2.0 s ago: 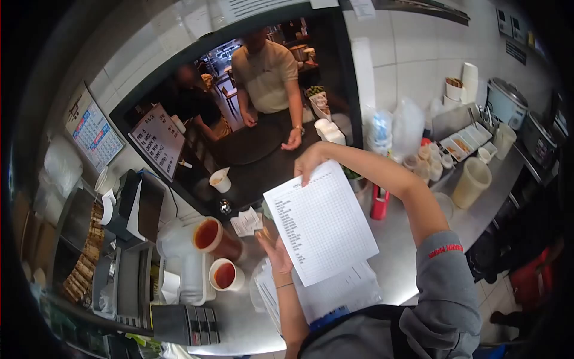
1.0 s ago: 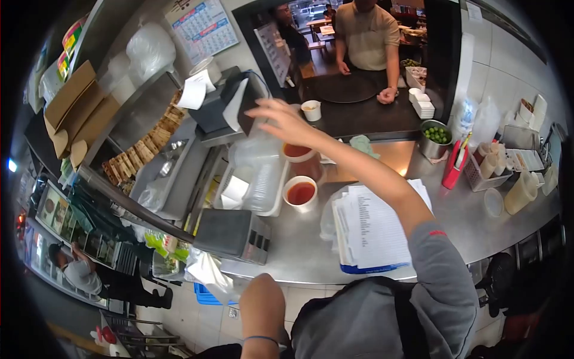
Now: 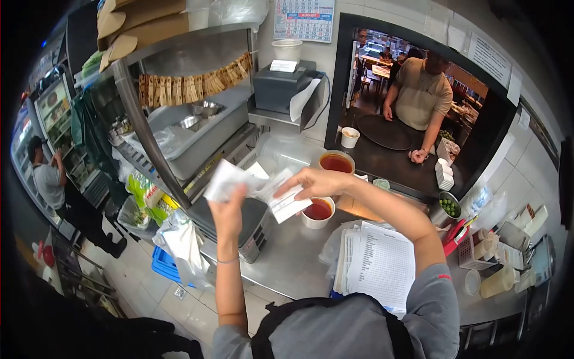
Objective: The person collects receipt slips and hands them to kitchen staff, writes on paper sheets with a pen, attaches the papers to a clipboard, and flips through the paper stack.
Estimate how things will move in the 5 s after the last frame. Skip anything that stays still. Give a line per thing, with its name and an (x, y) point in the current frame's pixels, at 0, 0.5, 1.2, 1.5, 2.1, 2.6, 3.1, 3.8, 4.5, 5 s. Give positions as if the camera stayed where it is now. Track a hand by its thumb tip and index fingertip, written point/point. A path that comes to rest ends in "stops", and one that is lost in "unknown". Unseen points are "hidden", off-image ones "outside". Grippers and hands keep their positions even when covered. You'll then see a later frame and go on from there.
bunch of white receipt slips: (229, 182) (260, 197) (242, 211) (240, 209) (241, 209) (225, 204) (235, 210) (236, 213) (274, 254) (309, 286)
short white receipt slip: (287, 199) (295, 193) (374, 128) (384, 164) (386, 158) (386, 158) (386, 158) hidden hidden hidden
small white receipt slip: hidden hidden hidden hidden hidden (284, 62) (283, 57) (280, 78) (473, 94) (525, 117)
left hand: (245, 188)/(238, 176) (242, 181)/(257, 177) (238, 213)/(238, 196) (239, 211)/(239, 202) (240, 211)/(240, 202) (209, 208)/(220, 200) (232, 206)/(232, 203) (232, 206)/(231, 204) unknown
right hand: (298, 201)/(277, 194) (308, 200)/(304, 156) (378, 138)/(378, 136) (389, 165)/(389, 166) (304, 74)/(300, 66) (246, 200)/(239, 197) (287, 74)/(286, 70) (266, 99)/(267, 96) unknown

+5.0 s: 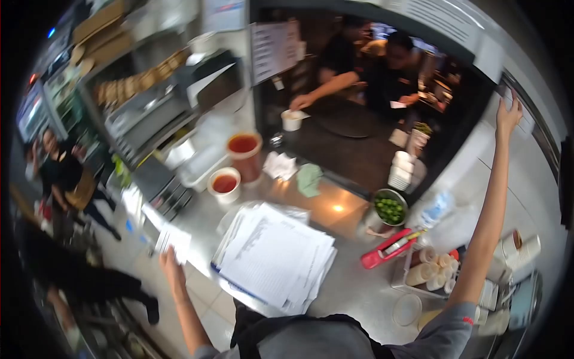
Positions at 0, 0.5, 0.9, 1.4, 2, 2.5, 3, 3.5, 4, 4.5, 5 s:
bunch of white receipt slips: (173, 242) (153, 237) (135, 229) (147, 179) (201, 222) (239, 212) (255, 197) (220, 212) (95, 287) hidden hidden
creased white receipt slip: (181, 153) (181, 153) (175, 147) (142, 154) (198, 146) (262, 192) (339, 156) (342, 159) (342, 159) hidden hidden
white order slip: hidden hidden hidden hidden hidden hidden hidden (262, 172) (108, 248) hidden hidden
left hand: (171, 248)/(172, 248) (148, 238)/(149, 234) (132, 231)/(126, 217) (142, 180)/(148, 178) (192, 224)/(195, 222) (233, 204)/(235, 203) (257, 186)/(258, 188) (218, 201)/(216, 202) (97, 290)/(95, 288) unknown
right hand: (499, 95)/(510, 89) (182, 169)/(173, 159) (181, 148)/(182, 147) (146, 156)/(151, 155) (204, 135)/(201, 132) (255, 183)/(252, 185) (346, 157)/(345, 156) (270, 165)/(269, 165) (107, 240)/(99, 220) unknown

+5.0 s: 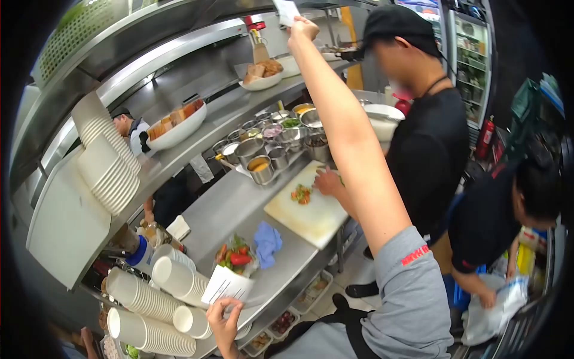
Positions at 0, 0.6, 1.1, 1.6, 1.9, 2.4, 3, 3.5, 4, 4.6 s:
bunch of white receipt slips: (227, 287) (222, 232) (208, 211) (193, 229) (196, 221) (197, 209) (183, 198) (199, 231) (191, 247) outside
white order slip: (286, 12) outside hidden hidden hidden hidden hidden hidden hidden hidden
white order slip: hidden hidden hidden hidden hidden (199, 184) (190, 165) outside hidden hidden
left hand: (240, 305)/(235, 304) (232, 247)/(226, 252) (202, 232)/(205, 235) (192, 242)/(196, 248) (197, 237)/(199, 238) (186, 215)/(188, 209) (173, 216)/(171, 199) (179, 242)/(181, 239) (206, 262)/(202, 259) unknown
right hand: (299, 21)/(294, 17) (311, 0)/(309, 0) (214, 163)/(212, 164) (201, 210)/(196, 212) (203, 208)/(202, 208) (200, 178)/(200, 174) (210, 159)/(207, 157) (302, 2)/(298, 2) (189, 98)/(182, 101) outside

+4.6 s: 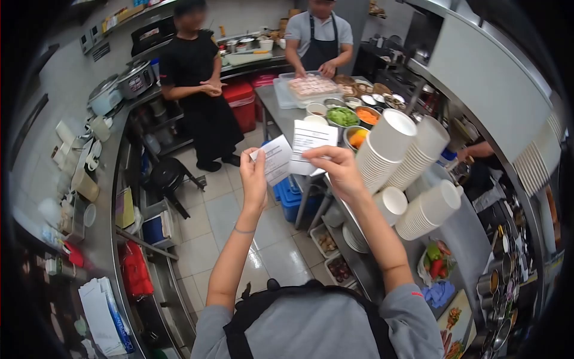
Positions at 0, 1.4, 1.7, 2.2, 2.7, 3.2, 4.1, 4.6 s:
printed grid checklist sheet: (99, 316) (99, 316) (99, 316) (99, 316) (99, 316) (99, 316) (104, 314) (109, 331)
bunch of white receipt slips: (276, 159) (306, 70) (302, 64) hidden hidden hidden hidden hidden
left hand: (262, 153)/(263, 151) (195, 150)/(194, 148) (202, 146)/(202, 144) (211, 157)/(206, 155) (221, 232)/(212, 228) (228, 330)/(217, 327) (144, 358)/(142, 355) (96, 357)/(95, 354)
right hand: (313, 162)/(305, 155) (309, 68)/(310, 69) (297, 54)/(297, 55) (184, 102)/(176, 120) (215, 263)/(223, 277) (138, 358)/outside (105, 310)/(106, 308) (109, 322)/(108, 321)

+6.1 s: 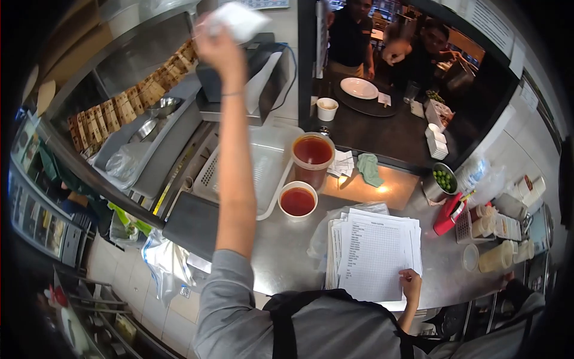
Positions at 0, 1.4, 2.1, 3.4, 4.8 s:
printed grid checklist sheet: (378, 256) (379, 248) (372, 258) (365, 265) (355, 266)
stainless steel bucket: (459, 76) (459, 76) (459, 76) (459, 76) (394, 121)
left hand: (222, 24)/(213, 16) (392, 75)/(388, 64) (428, 106)/(424, 96) (364, 237)/(364, 237) (362, 233)/(359, 233)
right hand: (403, 280)/(402, 274) (397, 281)/(398, 275) (405, 286)/(410, 264) (377, 241)/(380, 240) (397, 126)/(392, 133)

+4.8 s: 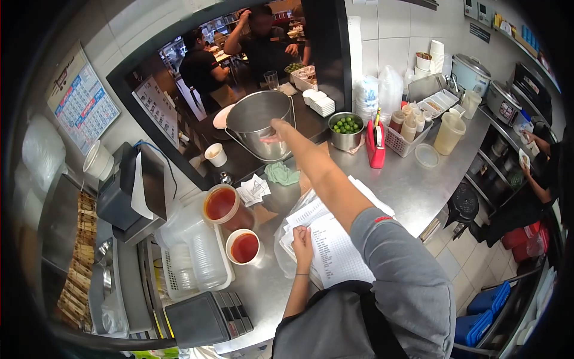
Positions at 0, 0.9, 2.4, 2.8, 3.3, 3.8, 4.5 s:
printed grid checklist sheet: (336, 251) (348, 249) (344, 243) (316, 314) (312, 356) (311, 302) (341, 273)
stainless steel bucket: (261, 124) (479, 194) (474, 123) (477, 121) stops
left hand: (308, 230)/(306, 232) (306, 228)/(302, 228) (306, 240)/(306, 238) (287, 307)/(282, 294) (281, 315)/(280, 301) (303, 253)/(301, 243) (305, 230)/(313, 227)
right hand: (270, 124)/(272, 132) (477, 239)/(471, 231) (483, 121)/(475, 122) (486, 119)/(479, 127) (493, 136)/(489, 138) (359, 181)/(351, 175) (410, 206)/(414, 214)

